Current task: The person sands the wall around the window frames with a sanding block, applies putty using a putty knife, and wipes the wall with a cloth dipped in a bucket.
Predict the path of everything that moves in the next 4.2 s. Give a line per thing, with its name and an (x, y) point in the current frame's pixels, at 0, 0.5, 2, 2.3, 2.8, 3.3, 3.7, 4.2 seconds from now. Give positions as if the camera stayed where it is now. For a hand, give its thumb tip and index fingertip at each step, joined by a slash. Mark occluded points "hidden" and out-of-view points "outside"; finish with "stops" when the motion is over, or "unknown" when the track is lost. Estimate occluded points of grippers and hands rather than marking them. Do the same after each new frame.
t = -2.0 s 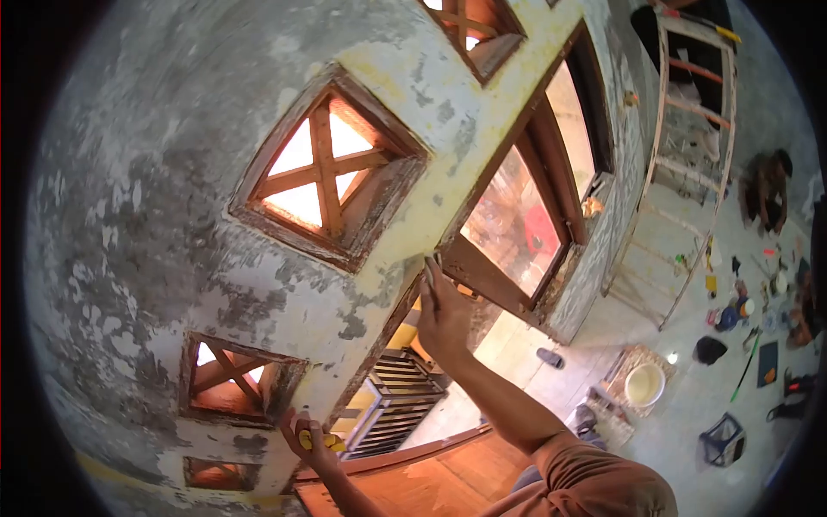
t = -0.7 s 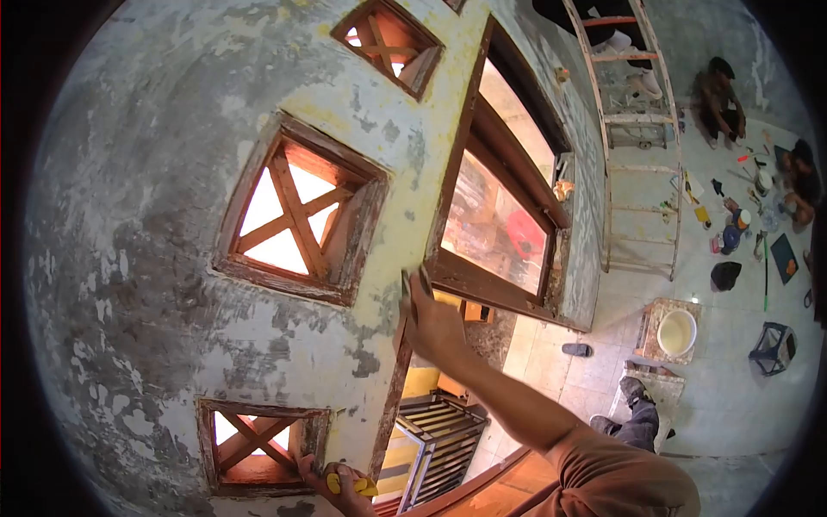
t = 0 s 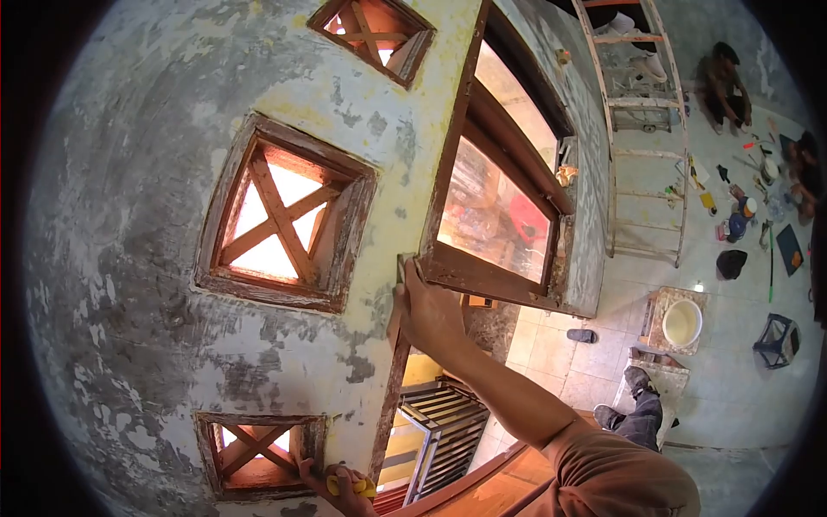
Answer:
gray sanding block: (408, 268) (405, 290) (404, 288) (406, 289) (405, 293) (410, 262) (406, 288) (408, 262)
right hand: (399, 292)/(412, 263) (397, 315)/(406, 285) (399, 314)/(412, 286) (398, 305)/(412, 275) (398, 307)/(411, 287) (398, 285)/(409, 260) (398, 313)/(409, 287) (398, 286)/(408, 260)

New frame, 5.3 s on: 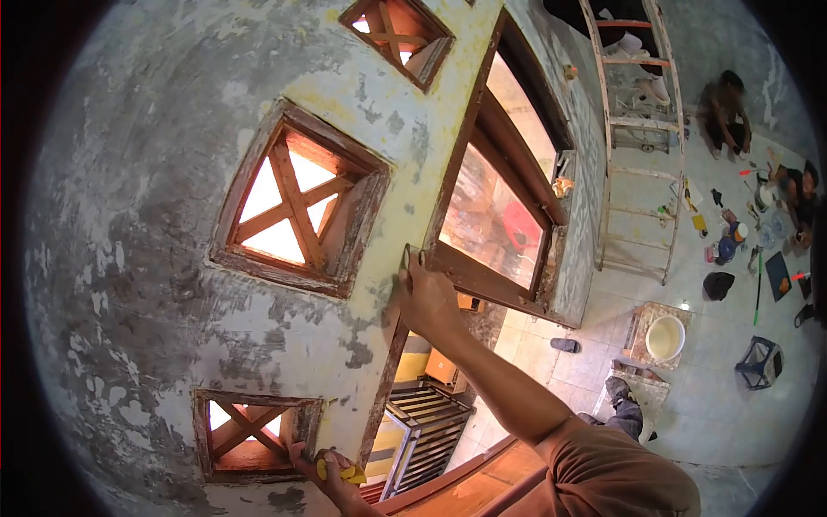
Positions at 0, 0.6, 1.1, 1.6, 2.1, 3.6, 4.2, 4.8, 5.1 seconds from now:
gray sanding block: (413, 257) (411, 267) (407, 266) (406, 284) (410, 269) (411, 262) (411, 260) (417, 243) (455, 345)
right hand: (402, 278)/(412, 260) (406, 291)/(410, 274) (401, 283)/(410, 259) (404, 295)/(411, 275) (402, 286)/(411, 268) (407, 289)/(412, 263) (404, 286)/(410, 260) (406, 271)/(415, 245) (456, 352)/(450, 342)

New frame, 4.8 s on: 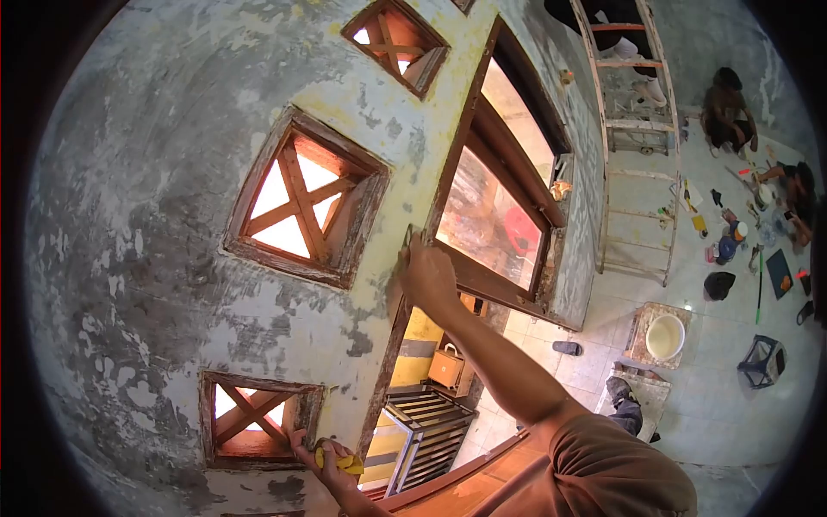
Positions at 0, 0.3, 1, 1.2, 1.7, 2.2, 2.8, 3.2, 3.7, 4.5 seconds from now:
gray sanding block: (415, 239) (452, 338) (656, 317) (632, 319) (677, 349) (688, 333) (667, 329) (685, 324) (602, 301) (356, 293)
yellow putty knife: (339, 461) (340, 459) (455, 274) (378, 130) (386, 281) (400, 154) (350, 311) (394, 210) (359, 469) (342, 486)
left hand: (327, 442)/(303, 430) (325, 440)/(303, 430) (447, 279)/(446, 266) (440, 150)/(445, 137) (406, 309)/(417, 273) (423, 189)/(433, 171) (380, 343)/(390, 314) (416, 241)/(422, 219) (365, 475)/(351, 456) (336, 488)/(330, 477)
right hand: (404, 265)/(413, 241) (453, 344)/(447, 335) (656, 324)/(654, 330) (634, 325)/(634, 328) (678, 349)/(677, 355) (689, 335)/(687, 339) (668, 332)/(665, 334) (685, 327)/(681, 327) (603, 305)/(599, 301) (365, 313)/(351, 288)

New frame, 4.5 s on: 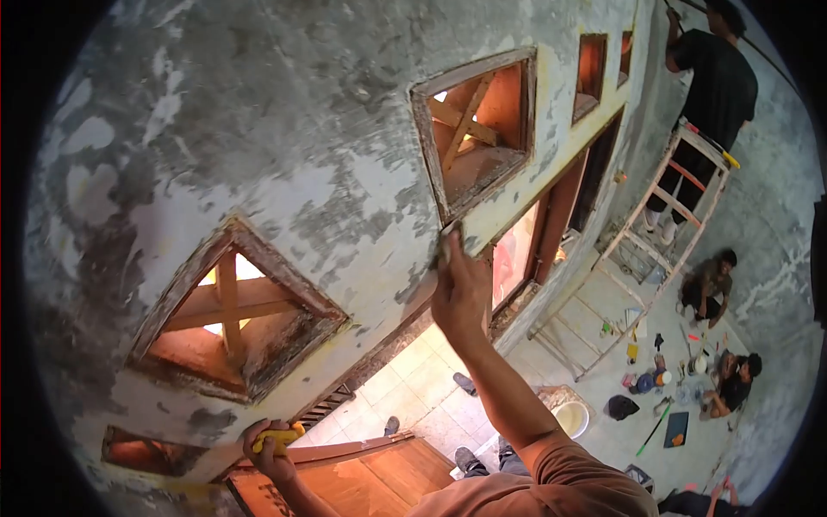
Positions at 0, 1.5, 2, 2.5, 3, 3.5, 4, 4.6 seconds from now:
gray sanding block: (450, 240) (436, 253) (440, 255) (447, 245) (483, 211) (488, 216) (456, 239) (502, 361)
yellow putty knife: (277, 438) (287, 431) (289, 430) (288, 430) (288, 430) (290, 428) (286, 430) (343, 449)
left hand: (268, 438)/(263, 421) (258, 428)/(274, 417) (262, 424)/(276, 417) (264, 428)/(275, 419) (271, 435)/(277, 420) (260, 430)/(279, 418) (268, 434)/(275, 420) (347, 433)/(350, 425)
right hand: (440, 265)/(453, 233) (428, 281)/(442, 247) (421, 281)/(443, 246) (430, 271)/(455, 237) (456, 241)/(484, 207) (471, 231)/(493, 208) (435, 260)/(469, 224) (508, 372)/(496, 363)

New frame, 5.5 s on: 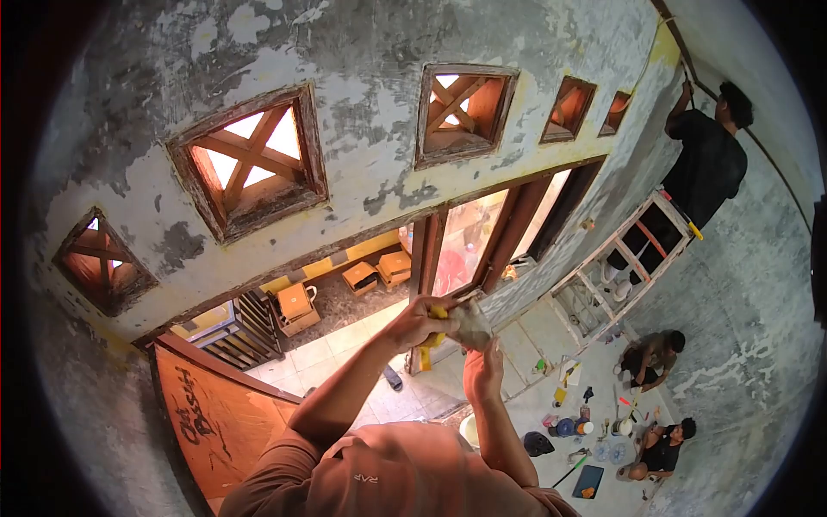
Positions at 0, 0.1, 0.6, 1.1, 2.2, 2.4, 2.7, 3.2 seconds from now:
gray sanding block: (470, 326) (481, 320) (483, 312) (456, 313) (438, 313) (432, 297) (449, 254) (394, 198)
yellow putty knife: (433, 333) (445, 344) (463, 357) (431, 355) (421, 344) (414, 337) (317, 325) (223, 303)
left hand: (458, 328)/(467, 313) (465, 327)/(469, 309) (477, 331)/(475, 331) (454, 332)/(452, 333) (442, 308)/(444, 307) (442, 307)/(437, 296) (311, 286)/(307, 279) (214, 275)/(215, 284)
right hand: (495, 342)/(474, 322) (499, 335)/(479, 320) (504, 324)/(477, 312) (480, 318)/(459, 306) (437, 330)/(429, 307) (430, 325)/(433, 292) (435, 271)/(439, 251) (356, 204)/(411, 181)

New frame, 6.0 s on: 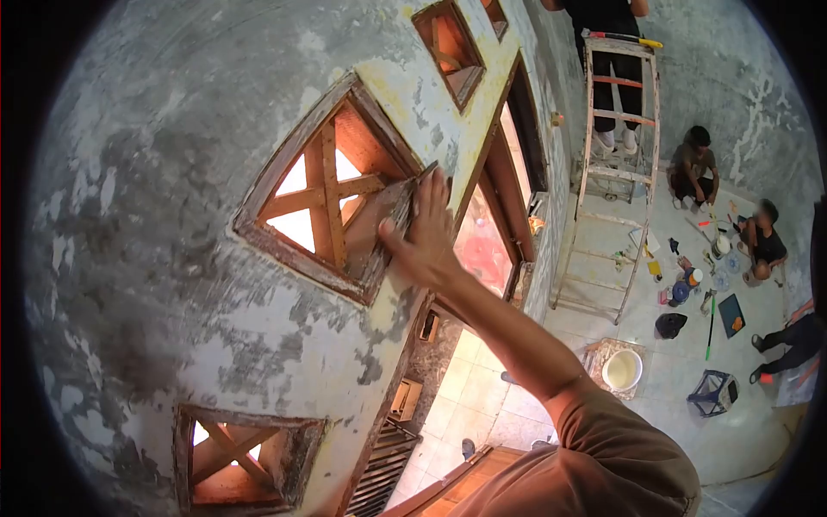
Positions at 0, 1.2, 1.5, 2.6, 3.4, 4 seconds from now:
gray sanding block: (428, 185) (594, 409) (623, 410) (639, 423) (623, 411) hidden
yellow putty knife: hidden (468, 468) outside hidden (528, 447) (544, 472)
left hand: (314, 516)/outside (480, 450)/(475, 444) outside unknown
right hand: (378, 231)/(432, 178) (596, 404)/(590, 394) (622, 415)/(621, 399) (631, 428)/(633, 412) (621, 405)/(617, 406) (614, 383)/(615, 383)

